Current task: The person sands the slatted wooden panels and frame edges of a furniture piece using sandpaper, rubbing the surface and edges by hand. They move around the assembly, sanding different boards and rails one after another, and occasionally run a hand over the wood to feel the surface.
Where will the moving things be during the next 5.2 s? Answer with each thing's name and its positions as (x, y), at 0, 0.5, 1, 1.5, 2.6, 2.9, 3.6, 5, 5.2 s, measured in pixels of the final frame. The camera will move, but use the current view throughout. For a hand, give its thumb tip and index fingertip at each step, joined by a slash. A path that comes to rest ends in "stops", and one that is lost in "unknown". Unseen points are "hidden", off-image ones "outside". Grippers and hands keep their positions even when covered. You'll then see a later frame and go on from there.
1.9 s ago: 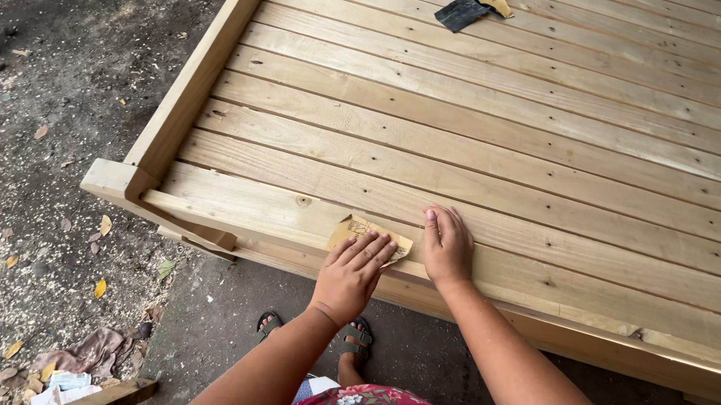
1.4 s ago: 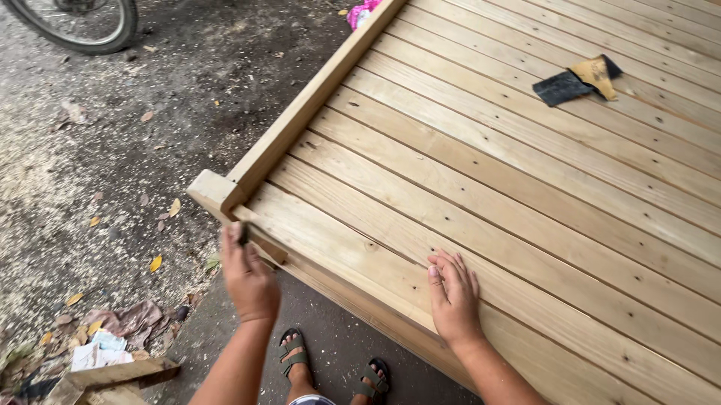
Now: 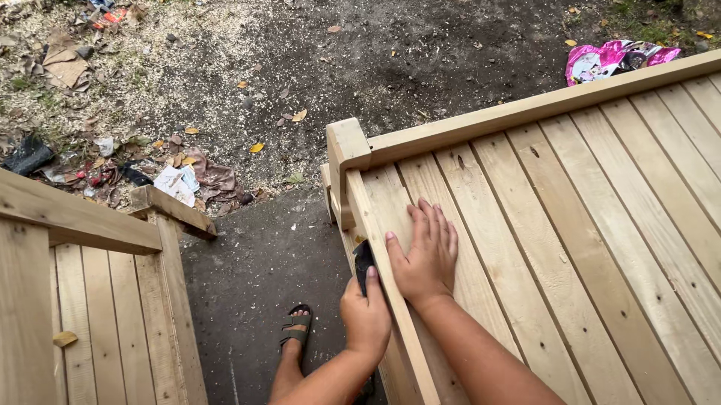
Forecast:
black sandpaper sheet with yellow backing: (363, 263) (367, 278) (366, 266) (365, 255) (345, 216) (340, 211) (364, 239) (381, 241) (365, 182)
left hand: (368, 259)/(372, 261) (373, 267)/(382, 255) (366, 256)/(382, 253) (352, 235)/(364, 253) (350, 217)/(356, 215) (348, 207)/(362, 212) (346, 194)/(347, 199) (396, 256)/(395, 250) (373, 176)/(367, 188)
right hand: (389, 237)/(413, 207) (388, 233)/(412, 204) (394, 234)/(415, 203) (398, 233)/(418, 203) (389, 234)/(413, 204) (391, 234)/(414, 205) (393, 233)/(414, 204) (412, 230)/(414, 205) (417, 228)/(417, 204)

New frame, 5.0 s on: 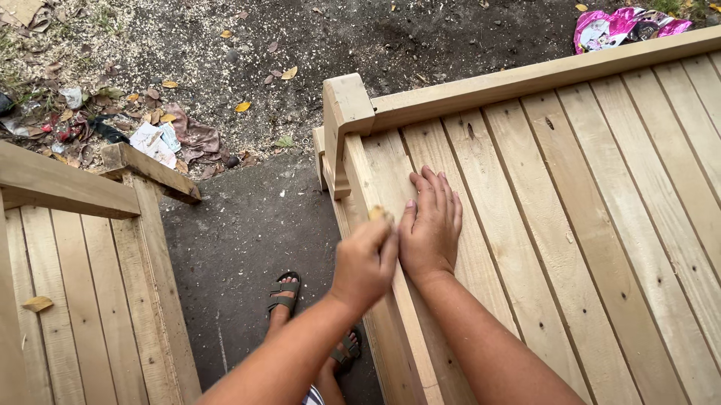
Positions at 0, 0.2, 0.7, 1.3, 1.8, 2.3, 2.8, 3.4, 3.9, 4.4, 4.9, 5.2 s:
black sandpaper sheet with yellow backing: (379, 215) (362, 150) (348, 181) (345, 172) (342, 168) (374, 215) (523, 249) (561, 367) outside (409, 300) (383, 264) outside
left hand: (395, 232)/(393, 225) (372, 144)/(364, 157) (355, 171)/(373, 187) (349, 160)/(365, 179) (349, 155)/(365, 175) (388, 183)/(377, 210) (548, 209)/(530, 226) (554, 324)/(563, 325) (396, 343)/(416, 381) (472, 295)/(492, 312) (477, 293)/(497, 308) (467, 301)/(495, 323)
right hand: (410, 203)/(414, 177) (416, 202)/(417, 176) (424, 203)/(423, 179) (427, 202)/(429, 178) (422, 200)/(427, 180) (432, 200)/(417, 189) (514, 280)/(519, 251) (492, 376)/(564, 369) outside (397, 272)/(414, 321) (383, 236)/(393, 282) (411, 390)/(428, 370)

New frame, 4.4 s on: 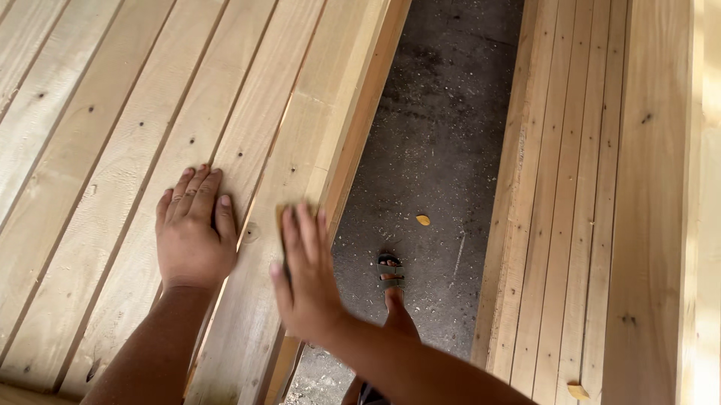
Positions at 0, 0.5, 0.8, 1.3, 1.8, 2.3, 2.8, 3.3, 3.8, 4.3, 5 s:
black sandpaper sheet with yellow backing: (283, 231) (283, 279) (336, 146) (330, 183) (297, 288) (278, 346) (283, 333) (325, 193) (347, 109) (371, 17) (333, 86)
left hand: (223, 198)/(217, 172) (217, 197)/(209, 173) (232, 197)/(221, 163) (261, 194)/(254, 156) (261, 193)/(256, 156) (258, 192)/(254, 155) (260, 193)/(254, 156) (263, 192)/(256, 154) (265, 197)/(256, 158) stops
right hand: (277, 261)/(291, 211) (265, 309)/(286, 256) (330, 159)/(307, 158) (329, 200)/(309, 194) (299, 288)/(305, 264) (278, 330)/(280, 304) (295, 305)/(282, 296) (346, 140)/(325, 143) (272, 256)/(282, 205) (341, 36)/(352, 8) (321, 119)/(325, 92)

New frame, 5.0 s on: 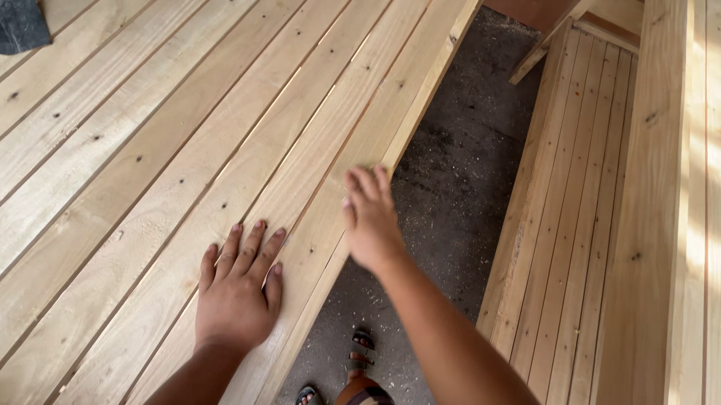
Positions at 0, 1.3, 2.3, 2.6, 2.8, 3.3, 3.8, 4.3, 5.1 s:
black sandpaper sheet with yellow backing: (360, 171) (290, 324) (300, 318) (300, 314) (285, 305) (269, 367) (369, 192) (395, 128) (283, 375)
left hand: (277, 268)/(278, 228) (220, 292)/(223, 254) (217, 289)/(223, 252) (323, 340)/(314, 296) (283, 324)/(276, 321) (279, 380)/(281, 369) (373, 197)/(370, 196) (397, 132)/(392, 146) (287, 400)/(275, 351)
right hand: (345, 200)/(352, 173) (257, 380)/(257, 329) (311, 329)/(309, 315) (306, 310)/(307, 302) (299, 295)/(301, 277) (322, 349)/(324, 309) (379, 279)/(376, 248) (402, 244)/(399, 215) (319, 323)/(310, 333)

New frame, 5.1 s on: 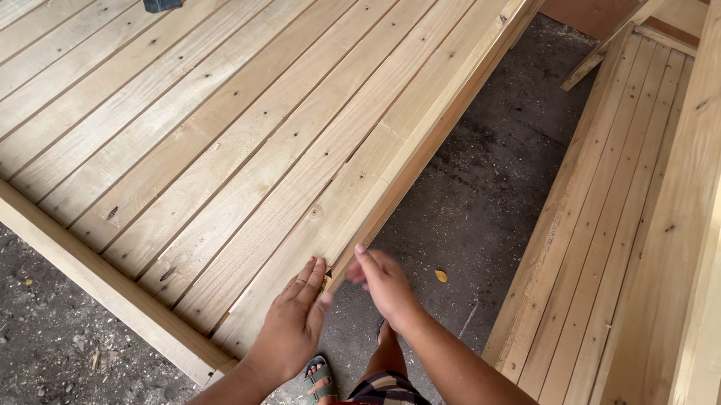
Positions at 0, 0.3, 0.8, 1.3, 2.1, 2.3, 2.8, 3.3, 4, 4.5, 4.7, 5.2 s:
black sandpaper sheet with yellow backing: (326, 278) (318, 279) (316, 280) (324, 266) (403, 154) (424, 125) (476, 55) (446, 96) (328, 253) (376, 180) (413, 131) (464, 63)
left hand: (328, 295)/(321, 260) (310, 284)/(320, 267) (292, 338)/(301, 317) (322, 298)/(302, 265) (405, 164)/(389, 169) (427, 135)/(409, 142) (476, 62)/(462, 66) (444, 105)/(426, 109) (323, 272)/(303, 272) (375, 195)/(360, 201) (415, 142)/(399, 147) (466, 73)/(450, 78)
right hand: (357, 251)/(347, 265) (320, 284)/(317, 297) (342, 267)/(336, 284) (333, 271)/(327, 288) (413, 158)/(401, 173) (434, 124)/(422, 138) (482, 59)/(470, 68) (443, 107)/(433, 116) (330, 256)/(326, 269) (386, 180)/(375, 197) (422, 131)/(411, 145) (471, 62)/(460, 80)

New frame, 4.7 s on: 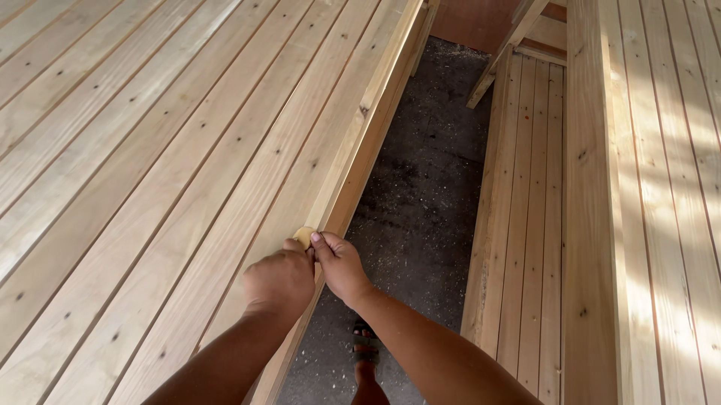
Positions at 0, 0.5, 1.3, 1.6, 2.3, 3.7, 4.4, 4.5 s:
black sandpaper sheet with yellow backing: (304, 237) (348, 141) (251, 351) outside (313, 211) (294, 248) (369, 90) (378, 74)
left hand: (308, 253)/(290, 262) (352, 153)/(336, 161) (251, 381)/(227, 397) outside (316, 226)/(298, 237) (295, 265)/(276, 277) (374, 101)/(359, 108) (381, 88)/(366, 94)
right hand: (315, 234)/(306, 251) (355, 138)/(349, 158) (257, 357)/(254, 374) outside (320, 206)/(320, 225) (299, 249)/(298, 269) (375, 86)/(372, 106) (383, 71)/(380, 91)

